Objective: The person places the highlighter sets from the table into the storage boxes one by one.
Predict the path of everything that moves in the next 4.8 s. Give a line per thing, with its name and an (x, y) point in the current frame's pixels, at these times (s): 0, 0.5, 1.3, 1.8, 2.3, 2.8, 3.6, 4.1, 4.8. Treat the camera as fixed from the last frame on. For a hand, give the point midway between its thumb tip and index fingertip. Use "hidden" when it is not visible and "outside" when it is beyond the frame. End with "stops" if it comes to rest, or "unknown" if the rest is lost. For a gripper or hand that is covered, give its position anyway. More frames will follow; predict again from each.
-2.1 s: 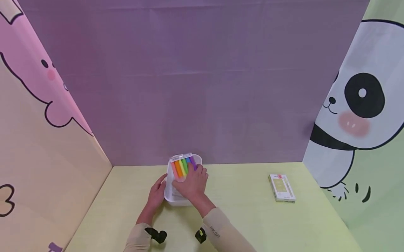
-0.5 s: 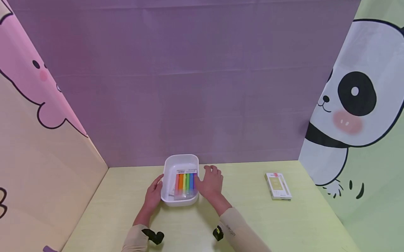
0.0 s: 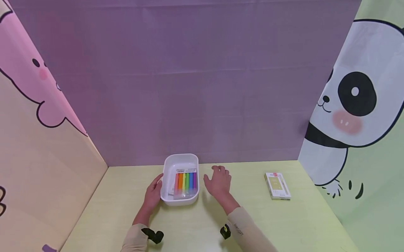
right hand: (204, 170) (211, 172) (223, 176) (229, 177) (235, 179) (244, 179) (257, 178) (267, 182) (269, 182)

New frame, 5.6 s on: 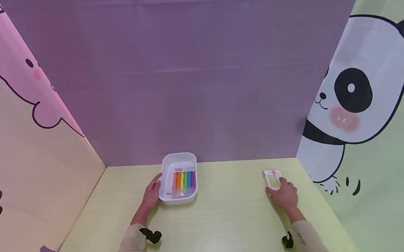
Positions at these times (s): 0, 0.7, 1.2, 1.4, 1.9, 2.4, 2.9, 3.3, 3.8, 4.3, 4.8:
white and yellow highlighter box: (275, 182) (274, 182) (273, 181) (273, 180) (269, 174) (265, 174) (258, 172) (254, 171) (246, 169) (242, 168) (235, 165)
right hand: (267, 182) (267, 182) (266, 180) (266, 179) (261, 175) (257, 174) (251, 173) (247, 172) (240, 170) (236, 168) (230, 166)

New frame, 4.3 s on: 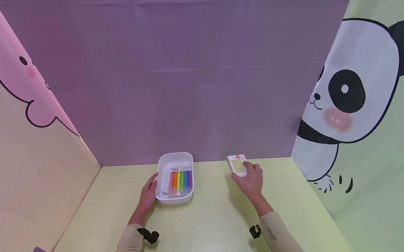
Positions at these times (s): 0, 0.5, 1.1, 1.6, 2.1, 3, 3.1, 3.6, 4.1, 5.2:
white and yellow highlighter box: (239, 167) (233, 164) (225, 163) (219, 163) (211, 163) (198, 164) (196, 164) (191, 164) (187, 164) (177, 166)
right hand: (232, 167) (226, 165) (219, 164) (213, 164) (206, 164) (192, 165) (191, 165) (186, 165) (182, 165) (173, 167)

